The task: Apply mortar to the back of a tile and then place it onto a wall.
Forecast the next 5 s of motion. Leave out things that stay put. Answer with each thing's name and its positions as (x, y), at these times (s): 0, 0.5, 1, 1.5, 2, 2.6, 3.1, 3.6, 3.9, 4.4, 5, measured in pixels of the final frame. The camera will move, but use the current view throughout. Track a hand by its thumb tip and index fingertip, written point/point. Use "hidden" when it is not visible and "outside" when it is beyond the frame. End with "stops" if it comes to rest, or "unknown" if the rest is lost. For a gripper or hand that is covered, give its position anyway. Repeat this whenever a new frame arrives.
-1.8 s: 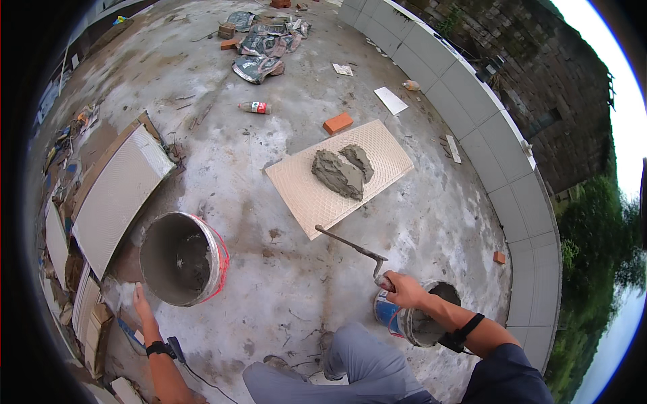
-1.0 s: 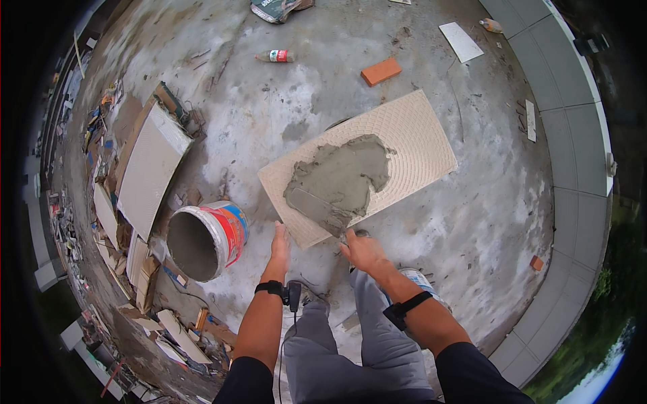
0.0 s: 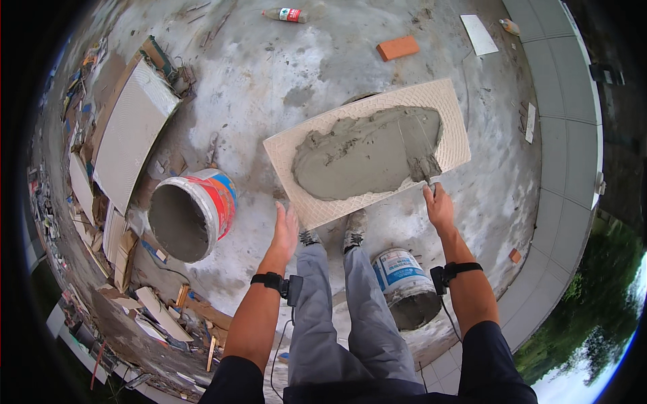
metal trowel with red handle: (425, 168) (315, 200) (399, 155) (393, 180) (420, 163) (437, 132) (449, 119) (429, 78) (451, 109) (434, 135) (345, 185)
large rectangular tile with mortar: (359, 153) (360, 153) (361, 153) (367, 150) (364, 152) (369, 151) (369, 149) (373, 149) (367, 151) (367, 148) (346, 158)
right hand: (425, 187)/(433, 191) (324, 214)/(328, 227) (403, 173)/(415, 175) (405, 201)/(414, 193) (436, 186)/(443, 183) (460, 140)/(460, 146) (470, 130)/(476, 124) (446, 81)/(457, 87) (465, 108)/(467, 127) (443, 141)/(440, 155) (354, 201)/(367, 198)

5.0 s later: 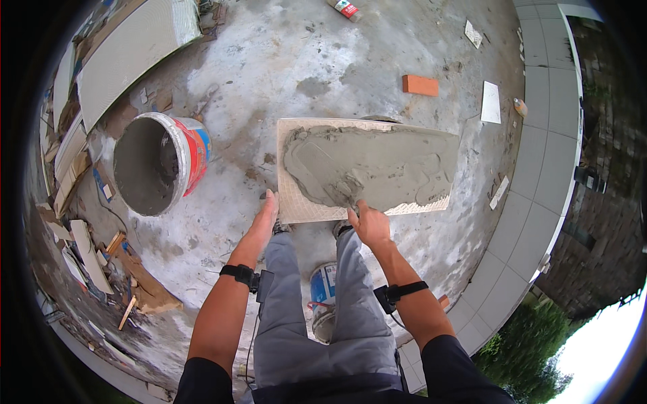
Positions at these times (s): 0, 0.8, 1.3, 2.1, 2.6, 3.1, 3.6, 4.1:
metal trowel with red handle: (346, 192) (381, 214) (348, 131) (318, 147) (322, 192) (268, 150) (275, 169) (296, 145)
left hand: (267, 191)/(278, 194) (275, 193)/(279, 197) (278, 198)/(284, 201) (244, 244)/(251, 245) (253, 252)/(261, 255) (250, 258)/(257, 260) (250, 261)/(259, 264) unknown
right hand: (350, 210)/(361, 211) (397, 230)/(395, 244) (358, 132)/(357, 150) (330, 157)/(330, 172) (335, 199)/(332, 214) (273, 156)/(279, 168) (285, 182)/(302, 183) (306, 141)/(303, 159)

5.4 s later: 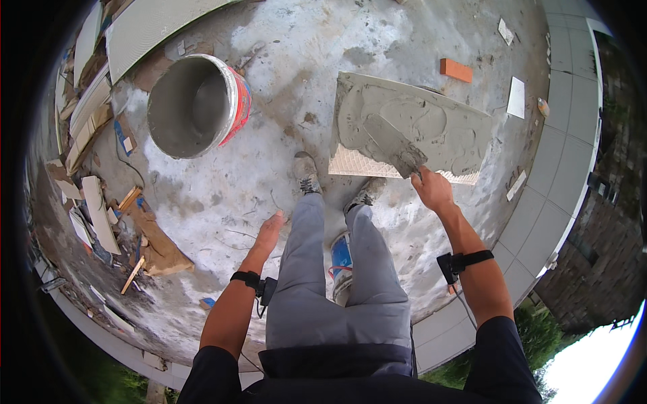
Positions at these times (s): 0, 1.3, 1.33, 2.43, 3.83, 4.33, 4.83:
metal trowel with red handle: (404, 157) (336, 208) (333, 213) (363, 213) (431, 198) (363, 184) (338, 189)
left hand: (281, 212)/(283, 213) (280, 289)/(280, 273) (280, 287)/(280, 271) (260, 262)/(263, 246) (331, 221)/(318, 210) (281, 219)/(272, 209) (275, 217)/(270, 212)
right hand: (412, 178)/(423, 178) (340, 227)/(338, 230) (341, 229)/(342, 231) (353, 228)/(354, 230) (428, 214)/(420, 219) (367, 211)/(374, 212) (344, 210)/(345, 215)

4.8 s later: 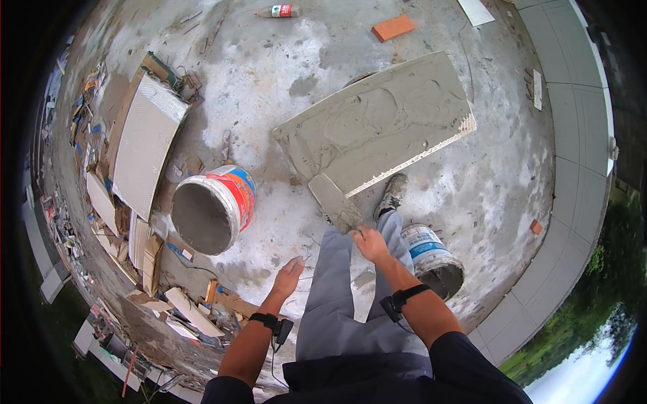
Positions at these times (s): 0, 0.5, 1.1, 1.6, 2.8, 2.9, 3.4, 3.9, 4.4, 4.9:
metal trowel with red handle: (342, 213) (433, 153) (435, 168) (472, 159) (468, 121) (468, 122) (458, 77) (468, 111) (483, 120) (406, 70)
left hand: (302, 263)/(300, 259) (292, 263)/(292, 260) (379, 225)/(372, 223) (376, 231)/(368, 231) (389, 239)/(382, 237) (391, 239)/(384, 237) (391, 245)/(385, 243) (377, 247)/(371, 246) (368, 253)/(362, 251) (359, 263)/(354, 259)
right hand: (356, 229)/(362, 231) (424, 171)/(427, 177) (444, 178)/(442, 187) (477, 174)/(478, 179) (483, 120)/(485, 118) (483, 127)/(487, 123) (475, 80)/(475, 81) (484, 118)/(492, 130) (492, 134)/(492, 142) (412, 65)/(413, 79)

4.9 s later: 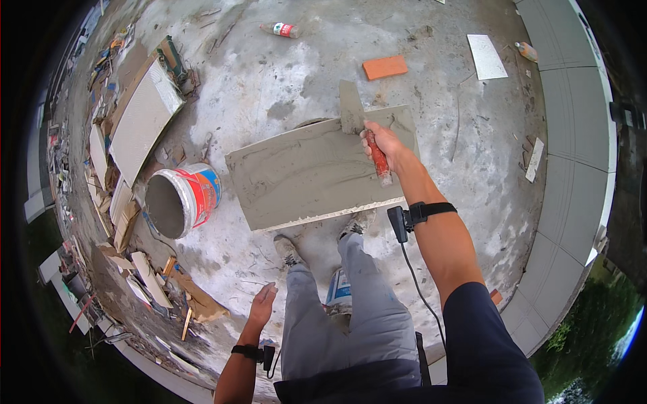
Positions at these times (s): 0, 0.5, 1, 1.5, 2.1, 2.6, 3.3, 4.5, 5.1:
metal trowel with red handle: (358, 126) (322, 178) (225, 174) (214, 177) (245, 222) (269, 253) (319, 221) (437, 174) (441, 186)
left hand: (274, 289)/(275, 284) (251, 288)/(254, 282) (251, 317)/(256, 315) (250, 310)/(256, 304) (251, 315)/(260, 309) (251, 315)/(259, 311) (256, 289)/(260, 285) (235, 218)/(244, 221) (238, 221)/(246, 223)
right hand: (365, 122)/(363, 136) (324, 180)/(328, 191) (225, 170)/(230, 181) (216, 179)/(223, 186) (248, 227)/(262, 230) (276, 266)/(285, 256) (317, 245)/(326, 239) (438, 184)/(430, 183) (443, 194)/(433, 197)

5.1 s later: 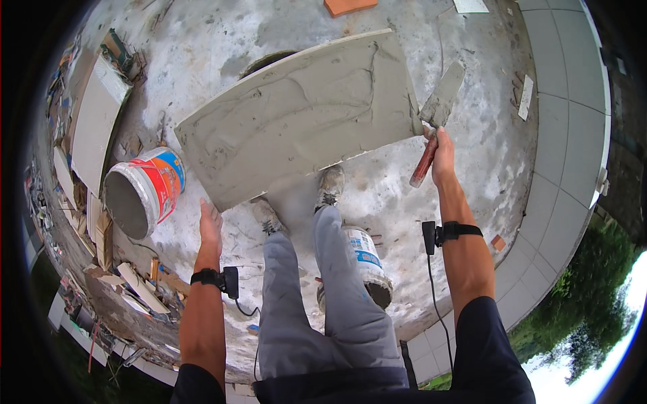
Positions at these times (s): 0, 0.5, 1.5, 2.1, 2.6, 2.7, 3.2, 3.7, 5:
metal trowel with red handle: (437, 117) (406, 154) (306, 206) (292, 210) (263, 229) (256, 230) (362, 125) (258, 247) hidden
left hand: (198, 201)/(212, 202) (217, 243)/(224, 243) (236, 277)/(244, 274) (236, 300)/(247, 295) (233, 296)/(243, 290) (227, 297)/(235, 291) (218, 269)/(224, 261) (284, 313)/(298, 299) (168, 135)/(173, 135)
right hand: (441, 126)/(428, 132) (408, 170)/(406, 183) (322, 223)/(333, 217) (309, 225)/(318, 216) (280, 246)/(291, 234) (273, 250)/(285, 235) (368, 157)/(384, 150) (256, 244)/(256, 257) (413, 146)/(418, 134)

